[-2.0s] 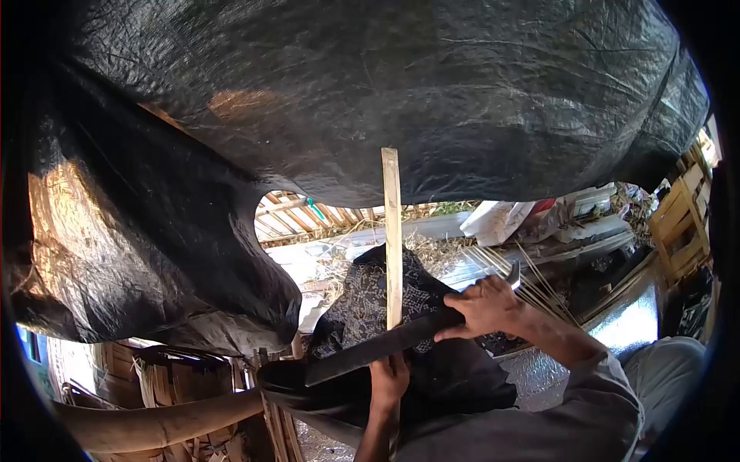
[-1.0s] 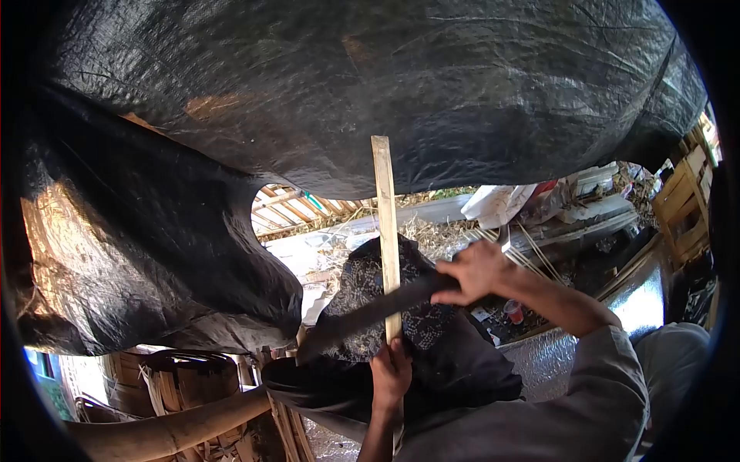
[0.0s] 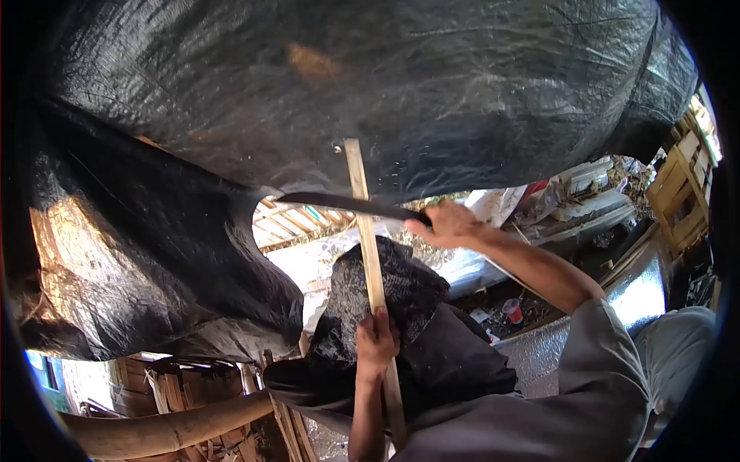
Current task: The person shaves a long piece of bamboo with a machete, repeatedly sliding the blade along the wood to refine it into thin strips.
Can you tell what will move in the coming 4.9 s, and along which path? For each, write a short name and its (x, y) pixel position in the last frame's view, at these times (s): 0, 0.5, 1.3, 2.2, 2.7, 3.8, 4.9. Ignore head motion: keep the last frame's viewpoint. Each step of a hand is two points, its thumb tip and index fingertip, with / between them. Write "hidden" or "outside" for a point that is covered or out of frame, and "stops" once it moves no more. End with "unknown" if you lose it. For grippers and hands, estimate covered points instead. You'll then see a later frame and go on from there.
machete: (365, 207) (365, 179) (370, 296) (371, 158) (371, 276) (384, 307) (471, 231)
long bamboo strip: (373, 277) (372, 274) (384, 255) (387, 268) (389, 256) (392, 266) (399, 267)
left hand: (384, 309)/(390, 327) (382, 311)/(391, 329) (390, 315)/(402, 335) (394, 317)/(404, 337) (396, 318)/(406, 340) (395, 323)/(403, 344) (400, 336)/(411, 347)
right hand: (407, 225)/(435, 228) (405, 195)/(434, 203) (401, 297)/(418, 263) (417, 172)/(444, 185) (410, 275)/(434, 243) (415, 304)/(437, 267) (495, 252)/(488, 285)

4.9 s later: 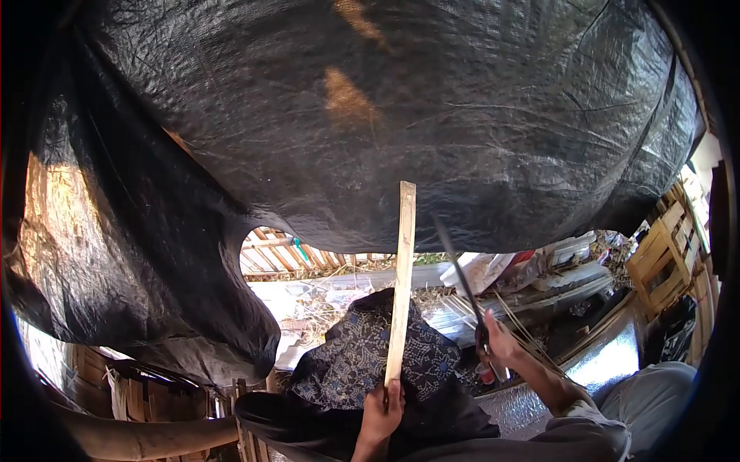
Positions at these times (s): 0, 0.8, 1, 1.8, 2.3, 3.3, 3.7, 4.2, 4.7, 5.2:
machete: (467, 291) (379, 302) (376, 301) (403, 270) (409, 298) (460, 274) (473, 372) (472, 351) (467, 334) (408, 345)
long bamboo strip: (400, 318) (403, 323) (401, 323) (404, 323) (409, 321) (410, 324) (408, 329) (404, 368) (401, 371) (397, 357)
left hand: (395, 380)/(403, 392) (396, 384)/(396, 394) (398, 380)/(397, 391) (402, 381)/(403, 390) (406, 381)/(404, 386) (409, 382)/(407, 395) (404, 388)/(409, 397) (360, 443)/(359, 446) (390, 434)/(383, 435) (393, 405)/(392, 418)
right hand: (488, 311)/(478, 341) (425, 316)/(438, 294) (422, 320)/(440, 296) (426, 292)/(448, 289) (435, 314)/(459, 295) (463, 273)/(470, 299) (464, 346)/(456, 371) (481, 355)/(475, 374) (482, 364)/(468, 392) (435, 381)/(438, 408)

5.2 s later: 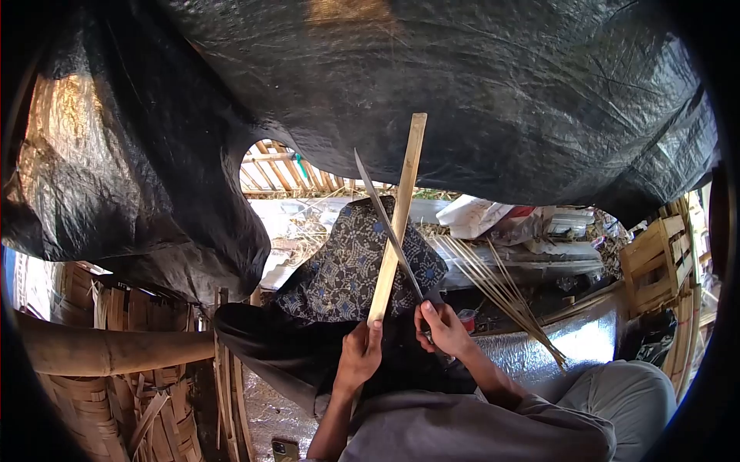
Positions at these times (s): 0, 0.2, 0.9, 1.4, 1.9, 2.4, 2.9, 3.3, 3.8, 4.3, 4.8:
machete: (401, 256) (393, 254) (404, 252) (421, 236) (428, 231) (421, 239) (419, 244) (425, 238) (409, 252) (425, 245) (398, 272)
right hand: (424, 300)/(423, 333) (420, 302)/(420, 335) (430, 289)/(427, 329) (448, 264)/(437, 313) (454, 256)/(442, 308) (449, 260)/(439, 312) (443, 268)/(431, 319) (453, 264)/(437, 313) (447, 280)/(442, 331) (454, 273)/(444, 323) (437, 303)/(437, 352)

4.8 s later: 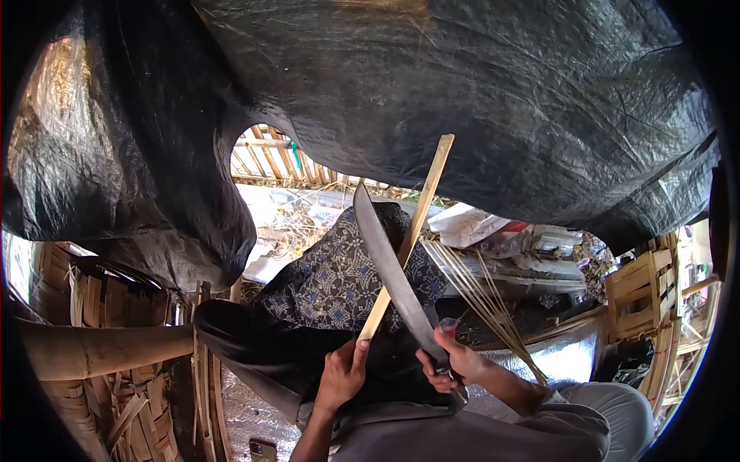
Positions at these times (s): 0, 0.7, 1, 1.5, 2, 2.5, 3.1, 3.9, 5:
machete: (400, 289) (435, 267) (441, 266) (421, 278) (432, 265) (421, 278) (430, 267) (362, 306) (396, 255)
left hand: (366, 339)/(361, 357) (372, 344)/(362, 358) (373, 344)/(363, 358) (373, 343)/(362, 359) (370, 343)/(363, 359) (373, 338)/(369, 357) (370, 338)/(367, 356) (379, 333)/(378, 356) (378, 335)/(379, 358)
right hand: (439, 325)/(433, 373) (459, 304)/(440, 351) (462, 299)/(440, 345) (455, 307)/(438, 355) (458, 298)/(440, 346) (445, 309)/(430, 360) (451, 299)/(435, 349) (412, 337)/(427, 318) (428, 292)/(439, 282)

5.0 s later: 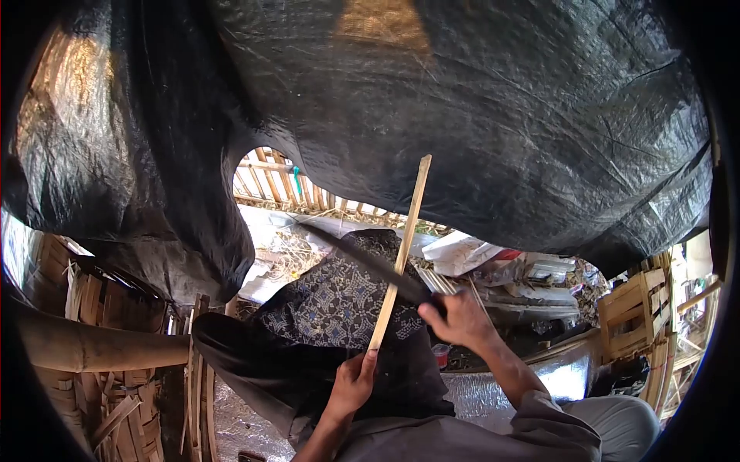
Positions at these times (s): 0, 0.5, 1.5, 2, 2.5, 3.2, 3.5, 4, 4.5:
machete: (391, 276) (394, 280) (422, 232) (422, 214) (422, 210) (400, 249) (379, 343) (377, 366) (382, 300)
long bamboo strip: (390, 298) (386, 306) (386, 310) (385, 311) (381, 316) (386, 310) stops
left hand: (372, 350)/(372, 373) (365, 357)/(365, 377) (364, 365)/(367, 384) (366, 366)/(366, 380) (358, 371)/(361, 392) (367, 370)/(365, 382) stops
right hand: (421, 311)/(431, 303) (423, 314)/(434, 301) (452, 276)/(461, 279) (450, 262)/(455, 262) (451, 247)/(462, 263) (434, 288)/(441, 287) (423, 343)/(444, 321) (422, 359)/(438, 336) (423, 321)/(440, 310)

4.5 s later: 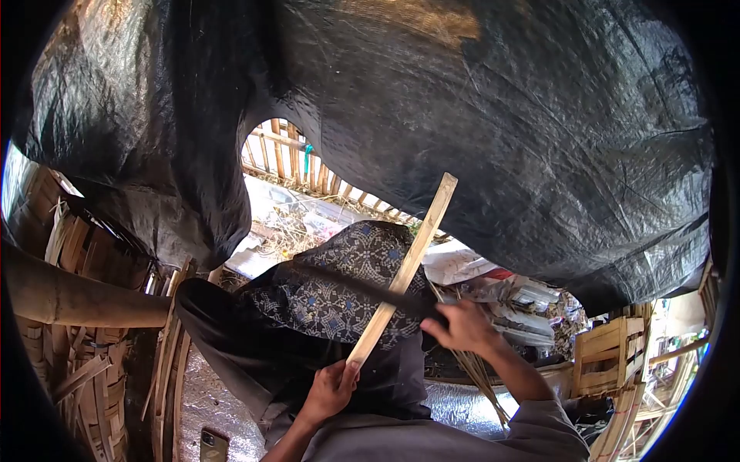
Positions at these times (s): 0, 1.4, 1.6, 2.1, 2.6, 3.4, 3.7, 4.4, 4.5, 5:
machete: (384, 296) (375, 339) (424, 222) (429, 217) (435, 227) (381, 324) (445, 215) (478, 235) (475, 243) (471, 255)
long bamboo strip: (386, 307) (399, 289) (393, 298) (378, 313) (375, 314) (372, 299) (367, 301) (358, 308) (355, 299) (377, 305)
left hand: (356, 362)/(355, 380) (367, 345)/(365, 366) (369, 352)/(364, 368) (353, 363)/(350, 377) (343, 371)/(339, 387) (331, 376)/(330, 381) (322, 382)/(337, 371) (326, 374)/(320, 374) (326, 368)/(324, 382) (365, 322)/(373, 331)
right hand: (423, 323)/(438, 316) (419, 342)/(438, 318) (449, 264)/(452, 270) (450, 258)/(456, 257) (452, 260)/(457, 263) (423, 329)/(438, 315) (465, 255)/(460, 267) (484, 235)/(475, 262) (481, 247)/(470, 275) (465, 304)/(462, 316)

